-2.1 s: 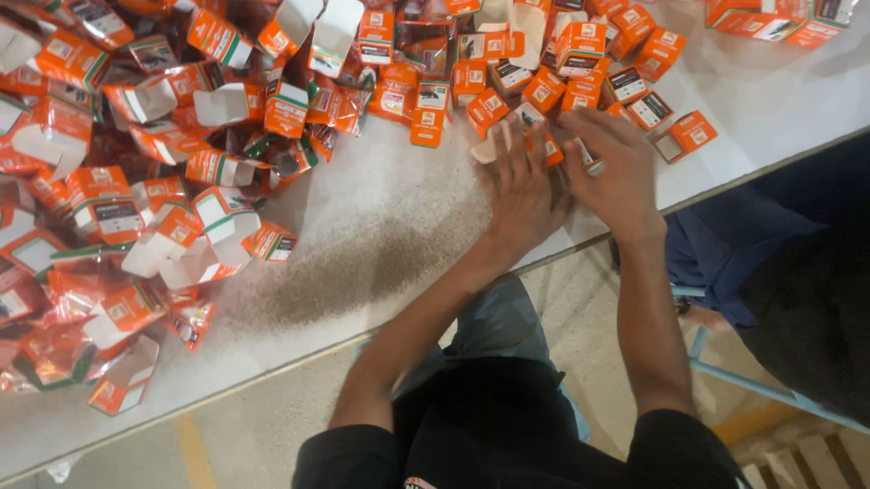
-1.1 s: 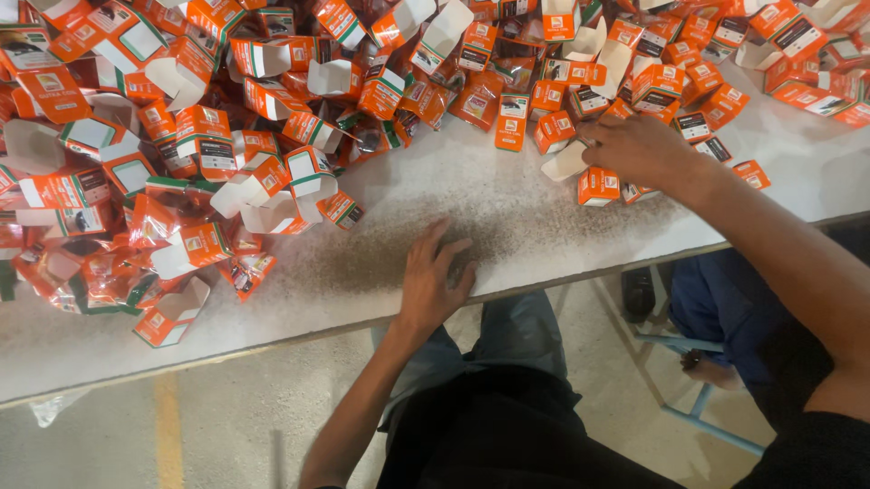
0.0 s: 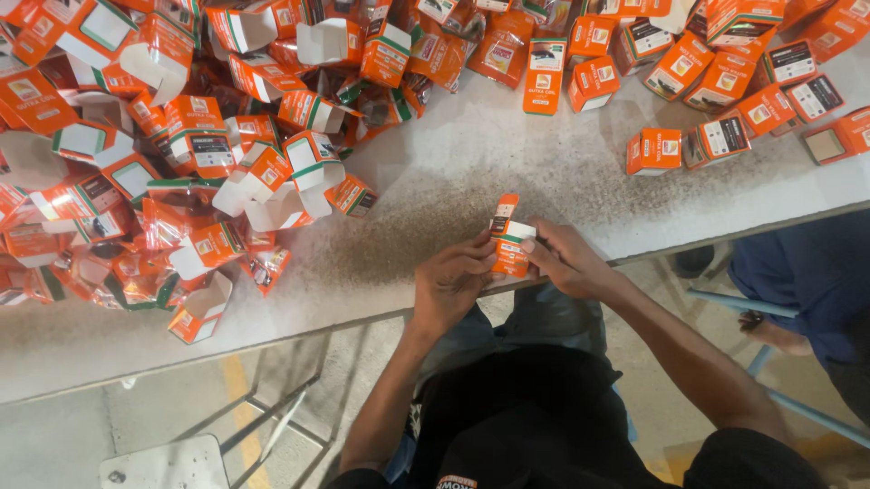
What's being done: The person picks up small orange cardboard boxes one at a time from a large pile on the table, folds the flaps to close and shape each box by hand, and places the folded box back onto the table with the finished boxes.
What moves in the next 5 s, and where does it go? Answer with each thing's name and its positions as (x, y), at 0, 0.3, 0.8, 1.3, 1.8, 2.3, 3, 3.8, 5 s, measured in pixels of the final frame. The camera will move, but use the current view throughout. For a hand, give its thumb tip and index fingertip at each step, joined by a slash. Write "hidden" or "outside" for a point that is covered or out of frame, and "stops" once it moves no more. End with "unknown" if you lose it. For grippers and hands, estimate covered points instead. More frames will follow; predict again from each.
small orange cardboard box: (511, 244) (468, 250) (443, 235) (470, 218) (476, 216) (495, 219) (497, 219) (477, 215) (471, 218)
orange plastic packet: (438, 57) (438, 57) (452, 126) (475, 215) (476, 219) (487, 228) (483, 231) hidden hidden
left hand: (499, 274)/(493, 261) (480, 275)/(459, 217) (464, 250)/(434, 209) (491, 253)/(470, 229) (501, 251)/(473, 227) (511, 249)/(485, 212) (517, 247)/(492, 204) (477, 244)/(456, 207) (467, 255)/(466, 224)
right hand: (524, 245)/(522, 249) (470, 297)/(468, 269) (466, 131)/(441, 89) (488, 236)/(479, 212) (491, 249)/(486, 224) (504, 235)/(499, 222) (503, 248)/(493, 215) (488, 247)/(479, 213) (482, 249)/(474, 201)

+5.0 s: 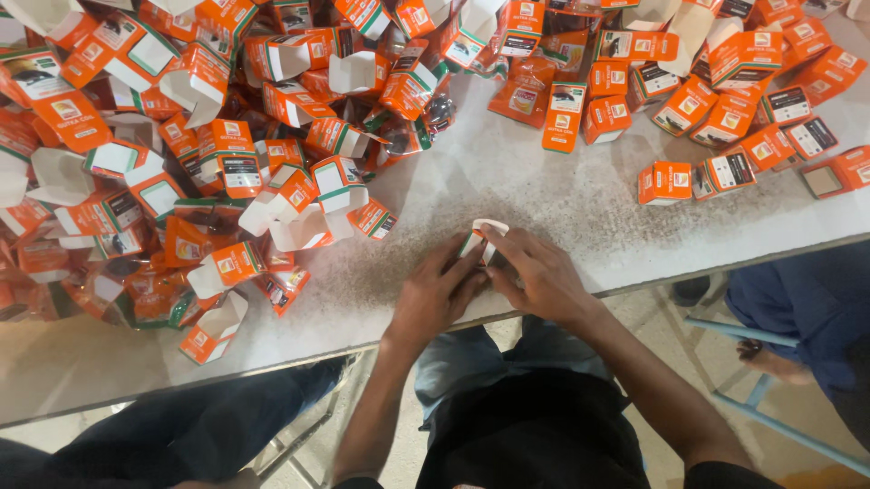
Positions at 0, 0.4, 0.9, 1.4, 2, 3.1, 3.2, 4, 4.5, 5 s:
small orange cardboard box: (483, 243) (485, 248) (485, 263) (490, 254) (531, 229) (663, 182) stops
small orange cardboard box: (371, 217) (371, 217) (371, 217) (371, 217) (371, 217) (455, 245) (460, 246) (478, 254) stops
orange plastic packet: hidden hidden hidden hidden hidden (521, 208) (559, 245) (490, 271) stops
left hand: (478, 279)/(479, 249) (474, 279)/(475, 255) (478, 283)/(479, 266) (491, 276)/(483, 266) (444, 261)/(421, 231) (475, 265)/(457, 241) (477, 267)/(460, 234) (501, 288)/(486, 236) stops
right hand: (494, 274)/(487, 227) (491, 277)/(484, 250) (506, 277)/(508, 264) (503, 267)/(500, 254) (530, 237)/(537, 225) (543, 223)/(537, 191) (570, 266)/(572, 240) (505, 297)/(496, 253) (511, 290)/(496, 261) (502, 274)/(504, 261)

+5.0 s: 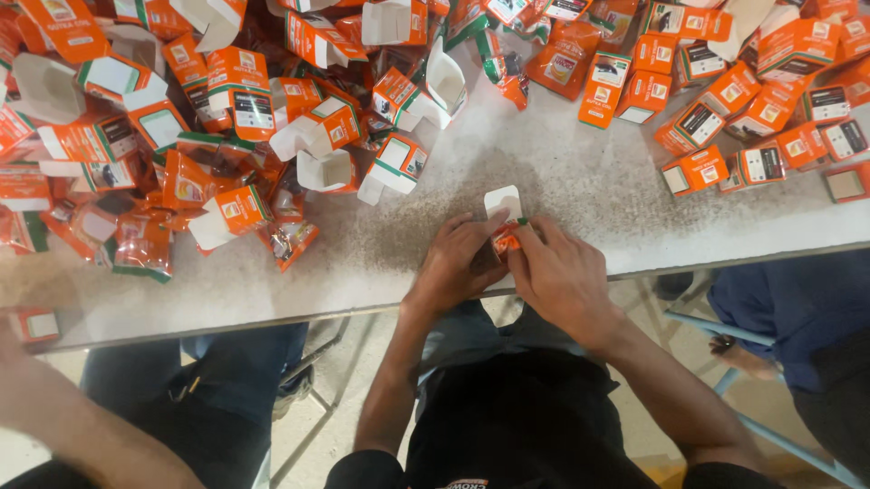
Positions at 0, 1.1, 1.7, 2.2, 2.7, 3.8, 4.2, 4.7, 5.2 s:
small orange cardboard box: (502, 228) (484, 224) (493, 220) (493, 234) (496, 243) (504, 240) (503, 240) (517, 230) (664, 154)
small orange cardboard box: (394, 166) (394, 166) (394, 166) (394, 166) (394, 166) (394, 166) (394, 166) (394, 166) (435, 211)
orange plastic packet: (506, 242) (486, 235) hidden hidden hidden hidden hidden hidden hidden
left hand: (507, 268)/(505, 211) (500, 257)/(490, 203) (487, 246)/(483, 208) (489, 260)/(486, 221) (488, 263)/(490, 250) (494, 268)/(496, 257) (499, 268)/(499, 254) (460, 245)/(475, 225) (421, 217)/(442, 192)
right hand: (514, 250)/(517, 237) (491, 232)/(504, 226) (494, 249)/(500, 217) (505, 260)/(497, 234) (510, 265)/(516, 248) (515, 259)/(510, 247) (513, 257)/(512, 247) (523, 250)/(529, 237) (490, 105)/(491, 39)

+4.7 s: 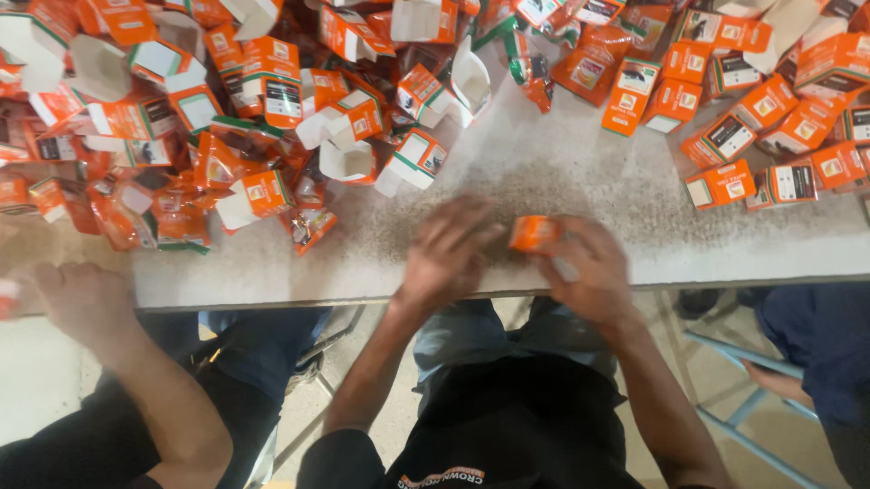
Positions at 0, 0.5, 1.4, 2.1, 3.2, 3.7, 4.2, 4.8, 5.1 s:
small orange cardboard box: (534, 234) (704, 163) stops
small orange cardboard box: (415, 160) (454, 209) (536, 238) (533, 240) (530, 244) (542, 230) (546, 227) (555, 233) (557, 231)
orange plastic packet: (530, 71) (540, 63) (545, 285) (551, 240) (542, 240) (542, 237) hidden hidden hidden
left hand: (476, 245)/(492, 226) (439, 214)/(462, 191) (524, 266)/(531, 191) (528, 268)/(527, 229) (540, 265)/(544, 214) (537, 268)/(524, 214) (523, 255)/(527, 228) (516, 262)/(534, 248) (523, 268)/(530, 253)
right hand: (539, 255)/(547, 241) (517, 108)/(522, 42) (541, 278)/(550, 227) (552, 256)/(566, 229) (543, 236)/(554, 219) (530, 280)/(549, 226) (536, 264)/(538, 227) (545, 266)/(551, 257) (538, 262)/(539, 246)

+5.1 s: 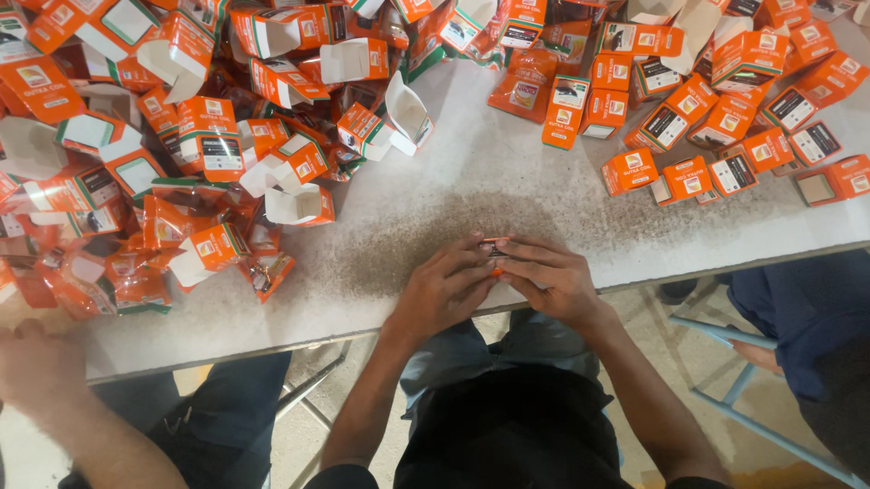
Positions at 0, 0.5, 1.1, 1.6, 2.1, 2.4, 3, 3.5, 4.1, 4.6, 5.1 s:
small orange cardboard box: (493, 255) (495, 258) (640, 196) stops
small orange cardboard box: (406, 113) (406, 113) (429, 153) (467, 211) (469, 218) (471, 213) (472, 207) (475, 218) (481, 217) (481, 217) (480, 233)
orange plastic packet: (522, 87) (522, 87) (523, 72) (541, 182) (482, 214) (478, 234) (472, 220) (478, 230) (480, 221) hidden hidden
left hand: (490, 283)/(493, 269) (482, 287)/(484, 274) (436, 173)/(431, 158) (469, 250)/(466, 187) (482, 262)/(460, 175) (480, 256)/(478, 192) (479, 248)/(480, 194) (483, 253)/(480, 201) (475, 245)/(452, 206) (477, 254)/(476, 215) (470, 253)/(467, 247)
right hand: (503, 276)/(501, 261) (501, 290)/(499, 272) (509, 117)/(494, 58) (545, 217)/(539, 176) (491, 235)/(483, 206) (481, 233)/(484, 212) (480, 235)/(483, 216) (496, 244)/(484, 215) (485, 220)/(487, 203) (494, 254)/(485, 217) (492, 254)/(502, 247)

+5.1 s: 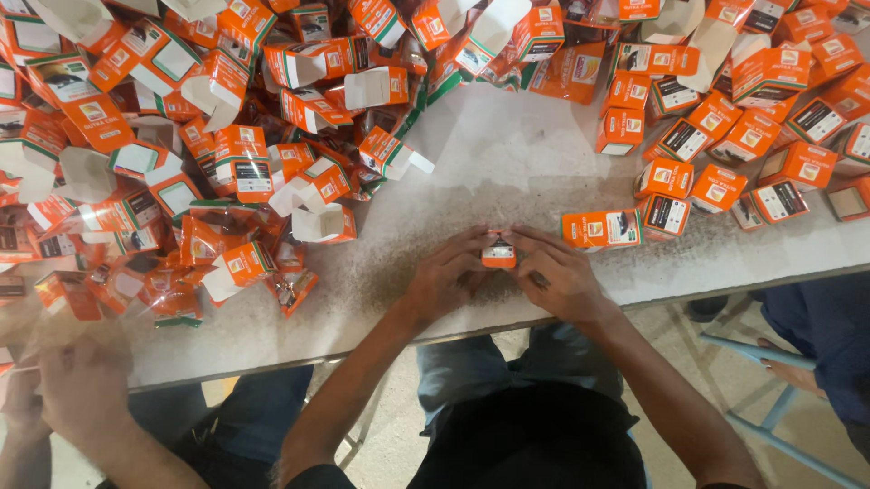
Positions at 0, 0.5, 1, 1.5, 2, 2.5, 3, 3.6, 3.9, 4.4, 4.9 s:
small orange cardboard box: (498, 250) (496, 251) (497, 251) (720, 226) hidden hidden hidden hidden hidden hidden hidden
small orange cardboard box: (601, 228) (601, 228) (601, 228) (610, 230) (448, 210) (521, 234) (500, 228) (501, 230) (495, 233) (501, 240) (497, 223)
orange plastic packet: hidden hidden hidden hidden hidden hidden (548, 221) (525, 238) (521, 242) (525, 238) hidden
left hand: (488, 269)/(485, 263) (490, 273)/(497, 254) (483, 283)/(490, 268) (562, 236)/(596, 218) (437, 204)/(442, 190) (532, 257)/(533, 207) (530, 262)/(520, 188) (530, 265)/(528, 203) (526, 263)/(530, 202) (535, 258)/(535, 197) (526, 236)/(514, 194)
right hand: (511, 270)/(520, 263) (508, 270)/(506, 254) (505, 281)/(504, 264) (701, 249)/(728, 240) (653, 159)/(663, 131) (481, 91)/(490, 67) (537, 229)/(550, 210) (537, 259)/(539, 222) (534, 265)/(527, 236) (530, 228)/(533, 215) (529, 243)/(532, 209)

